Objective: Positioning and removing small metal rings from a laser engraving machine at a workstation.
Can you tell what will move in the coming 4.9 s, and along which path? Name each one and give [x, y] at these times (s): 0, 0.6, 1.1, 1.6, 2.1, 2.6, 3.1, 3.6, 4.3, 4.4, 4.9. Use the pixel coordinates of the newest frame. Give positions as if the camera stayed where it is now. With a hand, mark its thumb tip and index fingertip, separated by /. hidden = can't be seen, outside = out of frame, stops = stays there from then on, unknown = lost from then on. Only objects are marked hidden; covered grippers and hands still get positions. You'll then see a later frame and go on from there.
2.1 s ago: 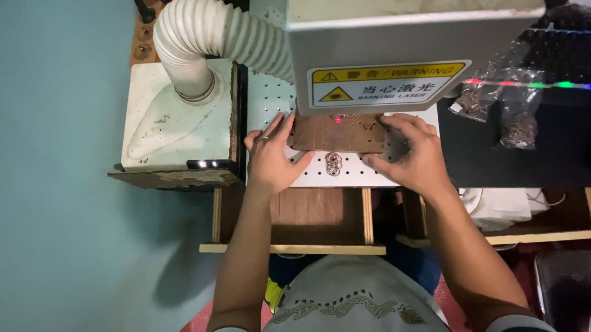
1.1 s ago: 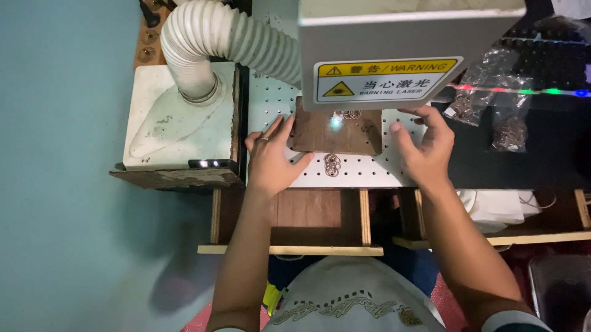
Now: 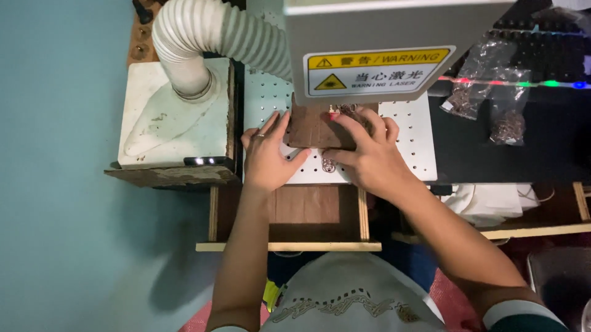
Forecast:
small metal ring: [328, 155] [349, 147] [334, 140] [334, 116] stops
left hand: [309, 152]/[286, 112] [308, 147]/[301, 137] [331, 141]/[331, 140] [322, 126]/[319, 119] [326, 118]/[326, 115] [327, 118]/[327, 114] [327, 119]/[325, 112] [311, 156]/[286, 111] stops
right hand: [339, 154]/[332, 156] [351, 147]/[351, 143] [337, 143]/[336, 140] [345, 119]/[343, 113] [343, 119]/[340, 113] [337, 115]/[335, 109] [341, 118]/[339, 111] [359, 160]/[371, 119] [361, 154]/[369, 119] stops

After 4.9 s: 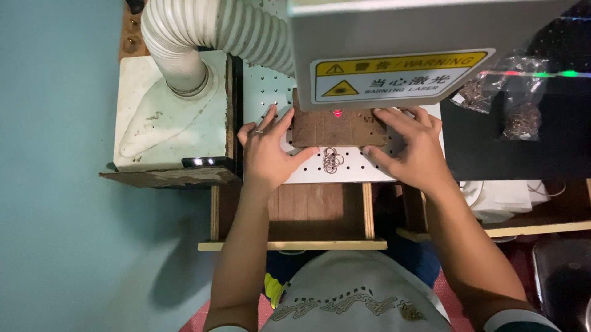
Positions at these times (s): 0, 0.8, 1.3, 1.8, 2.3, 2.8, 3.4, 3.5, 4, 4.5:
small metal ring: [337, 113] [337, 113] [337, 113] [337, 113] [337, 113] [340, 112] [341, 108] [342, 108] [378, 109] [383, 111]
left hand: [313, 151]/[290, 111] [316, 152]/[291, 111] [315, 154]/[289, 111] [314, 155]/[287, 110] [316, 155]/[288, 106] [321, 158]/[287, 114] [311, 151]/[285, 114] [309, 150]/[286, 115] [304, 141]/[297, 117] [303, 137]/[290, 132]
right hand: [370, 151]/[376, 115] [372, 152]/[377, 115] [369, 152]/[377, 114] [370, 154]/[382, 110] [383, 133]/[398, 103] [346, 116]/[347, 99] [349, 111]/[349, 107] [354, 111]/[353, 107] [387, 116]/[386, 108] [392, 115]/[390, 107]

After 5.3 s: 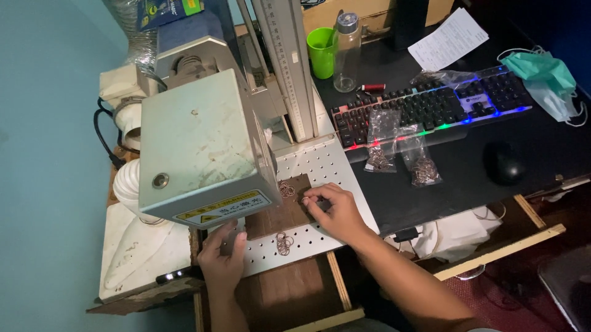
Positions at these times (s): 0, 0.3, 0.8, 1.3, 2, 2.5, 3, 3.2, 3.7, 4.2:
small metal ring: [305, 197] [306, 194] [315, 275] [306, 313] [308, 316] [309, 315] [304, 307] [305, 304] [300, 258] hidden
left hand: [241, 236]/[234, 223] [237, 238]/[232, 229] [294, 289]/[293, 277] [276, 318]/[274, 312] [280, 320]/[282, 313] [285, 307]/[276, 315] [285, 309]/[279, 312] [287, 305]/[280, 311] [284, 277]/[281, 275] [228, 230]/[226, 231]
right hand: [306, 202]/[304, 195] [307, 199]/[304, 194] [302, 284]/[308, 270] [303, 311]/[304, 301] [309, 314]/[331, 305] [308, 310]/[332, 300] [305, 304]/[326, 293] [306, 301]/[327, 290] [289, 258]/[289, 258] [311, 170]/[313, 164]

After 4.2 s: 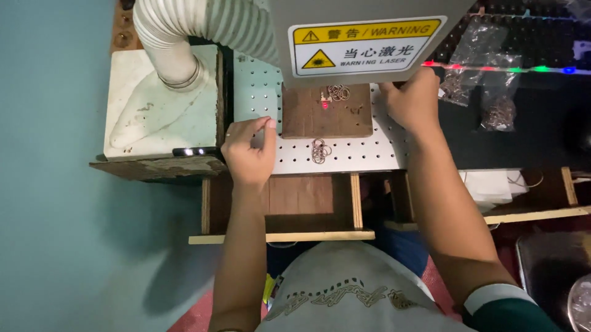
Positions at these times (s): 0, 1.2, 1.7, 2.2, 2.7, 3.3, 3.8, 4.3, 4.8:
small metal ring: hidden [339, 146] [343, 155] [340, 158] [333, 140] [328, 106] stops
left hand: [273, 120]/[271, 120] [279, 131]/[280, 128] [338, 155]/[339, 152] [335, 159]/[341, 149] [328, 140]/[333, 136] [316, 111]/[314, 104] [319, 105]/[319, 104] [319, 107]/[319, 103] [304, 145]/[274, 97]
right hand: [384, 77]/[387, 70] [344, 151]/[339, 152] [354, 152]/[347, 156] [345, 159]/[334, 159] [335, 141]/[337, 141] [336, 105]/[336, 103] [336, 107]/[337, 106] [334, 108]/[332, 102] [359, 146]/[369, 104]

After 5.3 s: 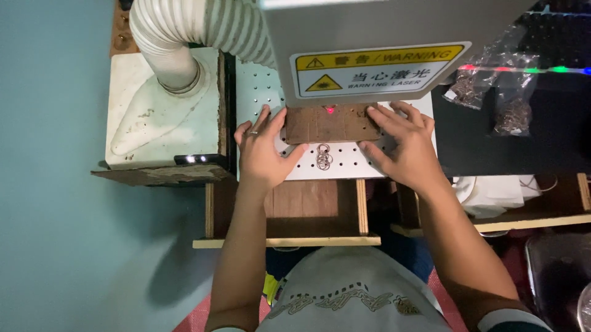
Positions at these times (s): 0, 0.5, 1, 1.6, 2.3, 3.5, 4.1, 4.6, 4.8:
small metal ring: hidden hidden hidden hidden hidden hidden [323, 155] [336, 154] [344, 150]
left hand: [304, 147]/[285, 109] [305, 148]/[285, 111] [304, 147]/[284, 109] [308, 150]/[283, 107] [310, 152]/[284, 106] [307, 149]/[280, 107] [303, 143]/[282, 109] [297, 138]/[280, 112] [311, 151]/[308, 147]
right hand: [366, 146]/[370, 111] [364, 147]/[368, 111] [364, 147]/[369, 112] [364, 150]/[371, 112] [366, 149]/[372, 114] [341, 95]/[342, 92] [328, 162]/[329, 156] [343, 154]/[339, 153] [353, 152]/[350, 149]

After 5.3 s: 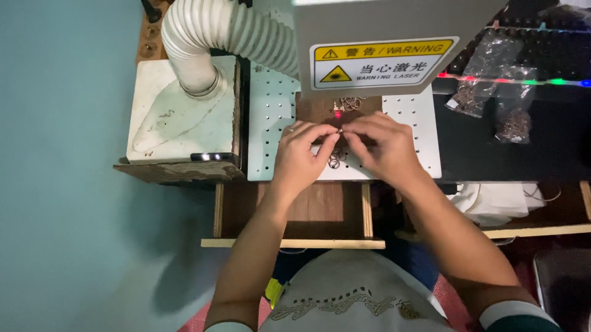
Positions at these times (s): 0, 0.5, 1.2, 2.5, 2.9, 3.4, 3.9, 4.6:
small metal ring: [340, 131] [338, 112] stops
left hand: [336, 134]/[337, 132] [330, 117]/[328, 109] [331, 115]/[331, 111] [322, 126]/[312, 109] [311, 149]/[293, 111] stops
right hand: [346, 131]/[343, 129] [348, 112]/[348, 109] [347, 113]/[346, 109] [367, 121]/[371, 112] [368, 151]/[377, 117] stops

